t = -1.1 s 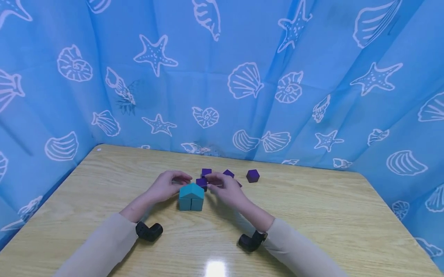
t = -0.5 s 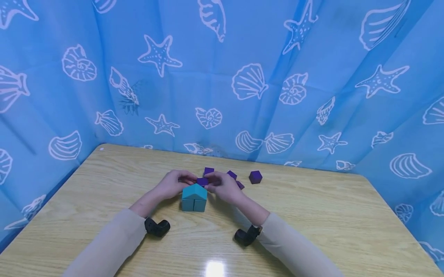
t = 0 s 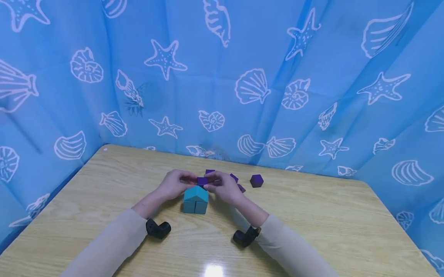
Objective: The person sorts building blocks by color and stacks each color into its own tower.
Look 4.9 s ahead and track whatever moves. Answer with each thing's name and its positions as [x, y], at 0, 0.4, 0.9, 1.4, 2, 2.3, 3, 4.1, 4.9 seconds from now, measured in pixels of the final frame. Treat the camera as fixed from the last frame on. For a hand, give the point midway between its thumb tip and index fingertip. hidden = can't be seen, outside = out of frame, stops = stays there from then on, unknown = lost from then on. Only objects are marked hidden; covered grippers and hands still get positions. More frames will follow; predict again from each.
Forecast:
purple cube block: [202, 182] [201, 172] [209, 169] [221, 172] [235, 184] [240, 191] [239, 204] stops
left hand: [202, 182] [203, 173] [210, 171] [223, 173] [238, 184] [241, 189] [241, 204] stops
right hand: [209, 181] [209, 173] [216, 170] [229, 174] [243, 185] [247, 191] [247, 204] [246, 205] [264, 187]

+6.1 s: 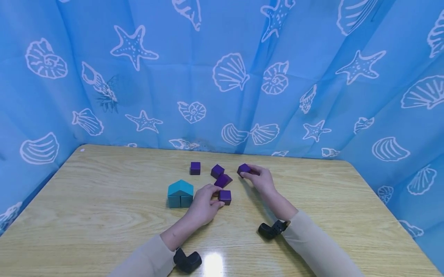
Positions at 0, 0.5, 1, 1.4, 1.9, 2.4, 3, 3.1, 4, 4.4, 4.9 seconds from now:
purple cube block: [244, 170] [243, 182] [239, 193] [237, 197] stops
right hand: [248, 169] [247, 181] [243, 193] [241, 196] [240, 196] [239, 192] [231, 172] [229, 171] [220, 169] [221, 167] [223, 162]

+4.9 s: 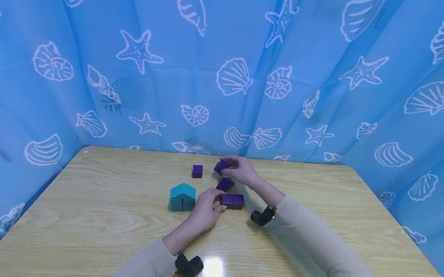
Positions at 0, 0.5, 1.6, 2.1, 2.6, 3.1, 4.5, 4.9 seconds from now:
purple cube block: [221, 167] [226, 175] [228, 193] stops
right hand: [225, 165] [230, 172] [231, 192] [230, 191] [223, 173] [209, 170] [199, 172] [201, 169]

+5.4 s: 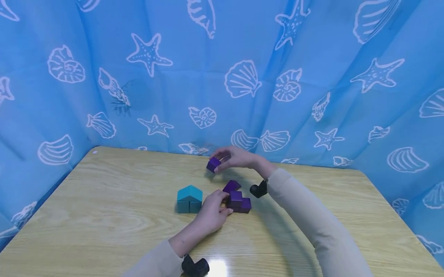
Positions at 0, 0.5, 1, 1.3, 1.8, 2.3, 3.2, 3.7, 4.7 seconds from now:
purple cube block: [214, 165] [231, 166] [239, 170] [246, 176] [252, 189] [251, 197] [249, 198] [249, 202] [249, 202]
right hand: [217, 164] [233, 167] [241, 172] [247, 177] [253, 190] [252, 198] [248, 201] [251, 188] [236, 183]

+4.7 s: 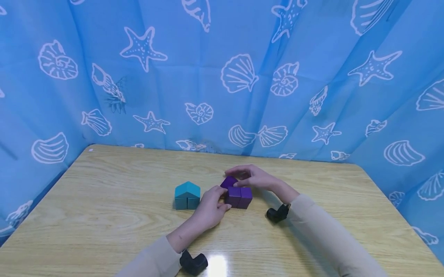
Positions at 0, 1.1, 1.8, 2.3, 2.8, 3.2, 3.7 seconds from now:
purple triangular block: [230, 182] [233, 173] [239, 178] [241, 183] [239, 189] stops
right hand: [234, 179] [239, 173] [245, 178] [247, 183] [245, 189] [245, 189] [243, 193]

